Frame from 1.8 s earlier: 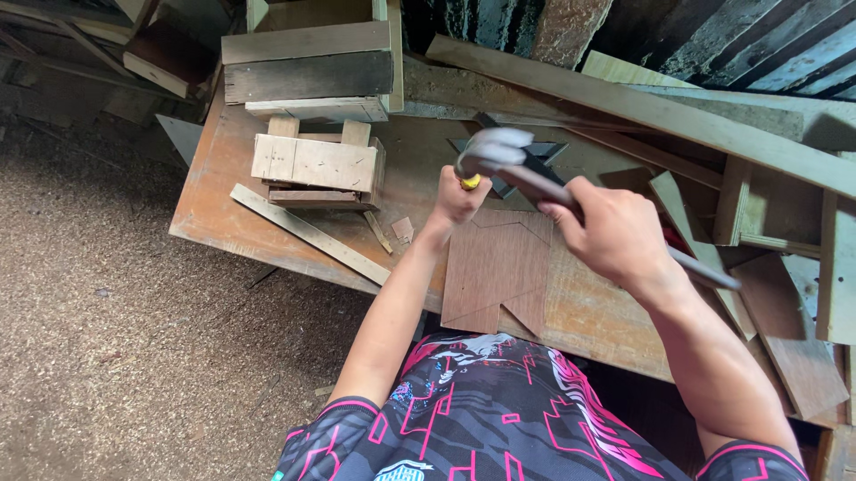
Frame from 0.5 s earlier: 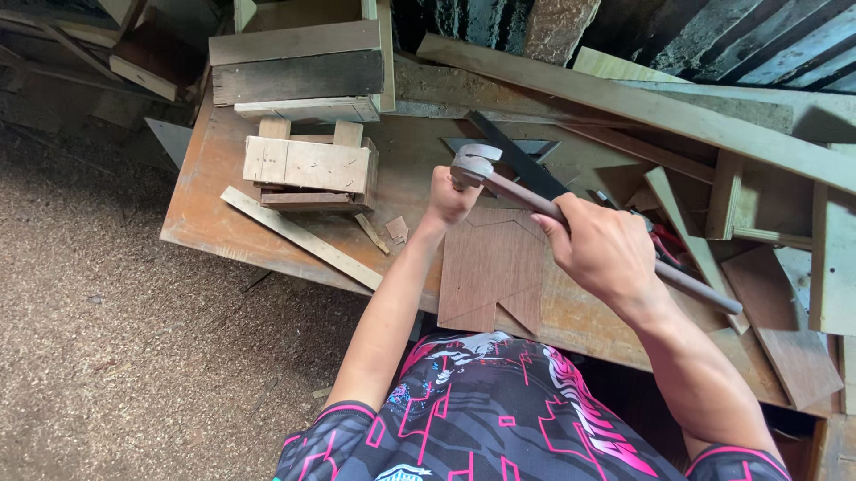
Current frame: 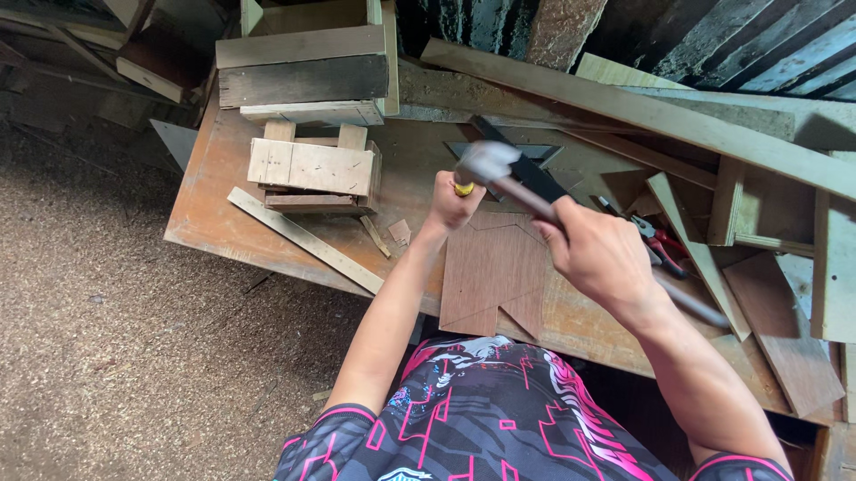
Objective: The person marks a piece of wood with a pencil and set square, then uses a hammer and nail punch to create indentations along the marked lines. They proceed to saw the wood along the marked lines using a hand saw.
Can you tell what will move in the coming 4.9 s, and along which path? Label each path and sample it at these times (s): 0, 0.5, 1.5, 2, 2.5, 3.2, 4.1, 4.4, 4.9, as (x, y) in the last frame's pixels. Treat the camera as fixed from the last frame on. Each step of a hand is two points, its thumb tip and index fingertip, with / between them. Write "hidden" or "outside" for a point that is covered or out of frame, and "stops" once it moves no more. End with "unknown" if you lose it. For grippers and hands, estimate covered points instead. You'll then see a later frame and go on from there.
claw hammer: (551, 212) (569, 195) (534, 236) (532, 239) (532, 237) (602, 183) (576, 182) (551, 213) (545, 203)
yellow-handled chisel: (463, 191) (463, 189) (455, 174) (464, 180) stops
left hand: (483, 182)/(474, 193) (483, 182)/(467, 198) (474, 162)/(464, 182) (483, 171)/(468, 186) (483, 171)/(469, 187) (482, 176)/(469, 190) stops
right hand: (541, 218)/(561, 215) (553, 209)/(573, 204) (525, 238)/(546, 242) (523, 239)/(543, 243) (524, 241)/(539, 240) (579, 183)/(589, 176) (541, 187)/(565, 181) (512, 214)/(535, 206) (519, 198)/(544, 193)

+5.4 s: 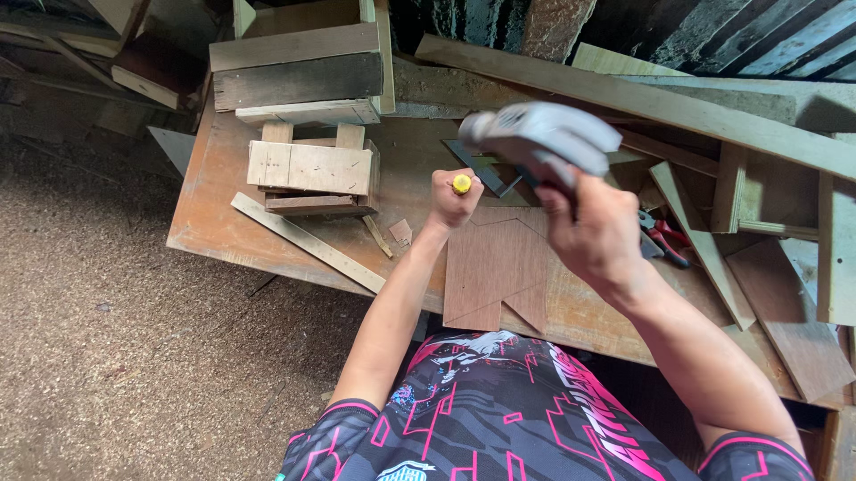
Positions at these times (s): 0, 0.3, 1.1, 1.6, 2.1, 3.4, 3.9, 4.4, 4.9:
claw hammer: (568, 180) (548, 200) (579, 179) (537, 198) (549, 244) stops
yellow-handled chisel: (460, 187) (458, 188) (457, 186) (446, 175) (436, 167) (462, 174) (459, 158) (469, 138) (475, 138)
left hand: (477, 176)/(463, 194) (476, 177)/(471, 189) (473, 179)/(464, 195) (465, 163)/(456, 181) (450, 153)/(445, 174) (482, 162)/(472, 178) (474, 141)/(467, 141) (479, 120)/(473, 124) (488, 121)/(480, 122)
right hand: (533, 187)/(550, 176) (522, 206)/(545, 198) (549, 187)/(560, 170) (520, 200)/(537, 201) (537, 241)/(552, 248) (539, 236)/(553, 241) stops

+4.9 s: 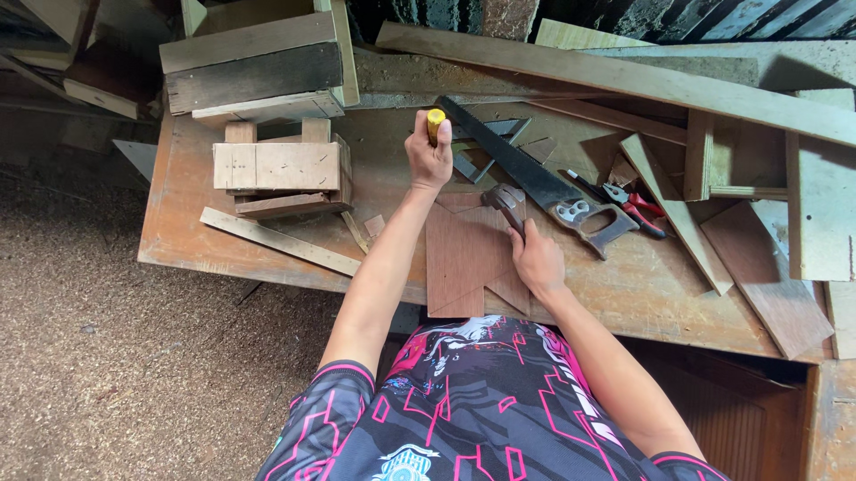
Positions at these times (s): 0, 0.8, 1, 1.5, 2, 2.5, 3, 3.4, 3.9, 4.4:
claw hammer: (523, 234) (523, 236) (523, 236) (522, 236) (521, 240) (529, 228) (518, 113) (523, 89) (519, 117) (506, 154)
yellow-handled chisel: (435, 139) (440, 146) (436, 146) (446, 145) (443, 146) (441, 143) (439, 145) (438, 150) (437, 153) (434, 159)
left hand: (444, 121)/(439, 123) (459, 133)/(449, 140) (458, 136)/(449, 142) (466, 130)/(456, 140) (461, 131)/(453, 142) (457, 128)/(449, 143) (455, 134)/(448, 146) (454, 138)/(448, 147) (453, 142)/(445, 151) (449, 145)/(445, 152)
right hand: (511, 229)/(524, 233) (512, 230)/(526, 234) (511, 230)/(525, 234) (511, 230)/(524, 233) (510, 234)/(522, 236) (515, 221)/(529, 227) (504, 120)/(520, 128) (502, 94)/(525, 105) (499, 112)/(524, 123) (479, 142)/(506, 149)

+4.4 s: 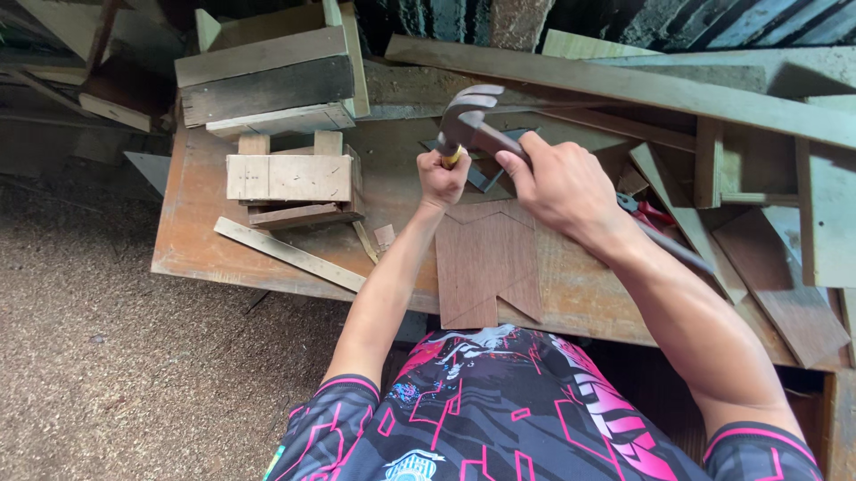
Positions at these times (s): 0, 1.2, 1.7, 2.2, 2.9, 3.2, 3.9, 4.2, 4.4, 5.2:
claw hammer: (528, 163) (535, 146) (530, 170) (536, 182) (543, 219) (558, 254) (557, 266) (557, 267) (559, 268) (661, 242)
yellow-handled chisel: (448, 162) (445, 168) (442, 171) (445, 175) (440, 172) (432, 163) (450, 169) (457, 173) (460, 181) (628, 232)
left hand: (465, 148)/(460, 155) (458, 156)/(448, 171) (458, 160)/(451, 172) (459, 164)/(453, 174) (457, 161)/(453, 173) (452, 153)/(448, 167) (468, 161)/(463, 175) (475, 165)/(468, 176) (479, 172)/(473, 184) (639, 259)/(650, 243)
right hand: (501, 151)/(528, 158) (504, 144)/(529, 146) (496, 164)/(520, 163) (495, 172)/(522, 172) (526, 209)/(536, 204) (544, 249)/(552, 233) (537, 263)/(548, 233) (538, 262)/(549, 233) (539, 262)/(550, 233) (656, 233)/(682, 225)

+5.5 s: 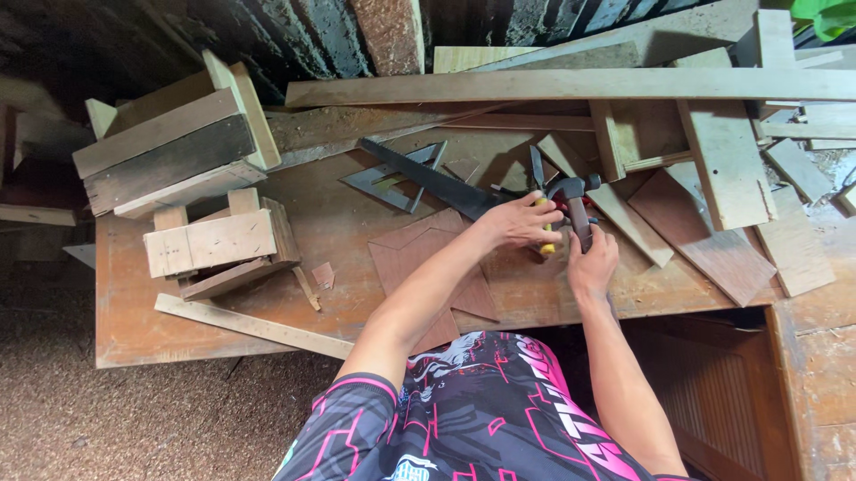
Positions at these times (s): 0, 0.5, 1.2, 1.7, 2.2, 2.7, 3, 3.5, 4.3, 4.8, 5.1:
claw hammer: (586, 243) (482, 256) stops
yellow-handled chisel: (543, 214) (425, 242) stops
hand saw: (461, 196) (461, 196) (465, 203) (419, 214) (323, 243) (290, 259) (291, 264) (277, 284) (296, 300) stops
marked, notched plywood piece: (429, 274) (429, 274) (414, 287) (365, 316) (319, 325) (316, 319) (296, 333) (296, 337) (293, 350) stops
pale narrow wood strip: (257, 327) (257, 327) (257, 327) (257, 327) (177, 315) (114, 339) stops
left hand: (543, 239)/(554, 236) (496, 237)/(510, 208) (452, 280)/(415, 236) (318, 312)/(277, 305) (227, 327)/(207, 331) (321, 302)/(288, 291) (313, 313)/(259, 322) (277, 341)/(276, 352) (252, 346)/(275, 351) stops
right hand: (574, 234)/(592, 224) (498, 255)/(499, 244) (503, 250)/(499, 222) (445, 284)/(438, 259) (356, 314)/(340, 289) (320, 322)/(307, 299) (315, 316)/(300, 297) (293, 325)/(274, 307) (315, 336)/(299, 327) (321, 336)/(305, 327) (322, 335)/(307, 328)

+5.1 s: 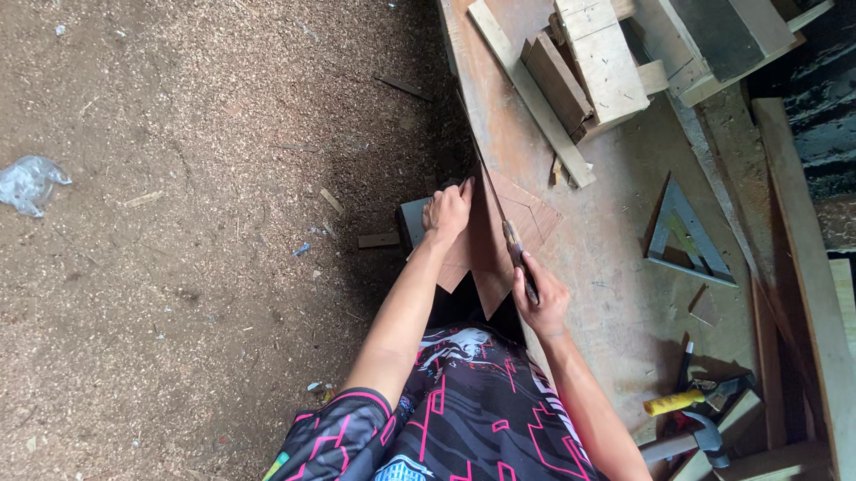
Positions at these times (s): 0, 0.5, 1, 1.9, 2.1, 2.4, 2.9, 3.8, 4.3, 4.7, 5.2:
hand saw: (495, 198) (495, 195) (496, 193) (499, 210) (499, 200) (502, 210) (508, 217) (511, 216) (510, 211) (507, 213) (510, 224)
right hand: (518, 270)/(525, 255) (516, 265)/(523, 248) (516, 262)/(523, 246) (519, 279)/(525, 263) (522, 275)/(529, 258) (525, 283)/(532, 267) (529, 287)/(536, 272) (531, 289)/(540, 273) (533, 283)/(540, 268) (529, 284)/(536, 269) (531, 296)/(538, 282)

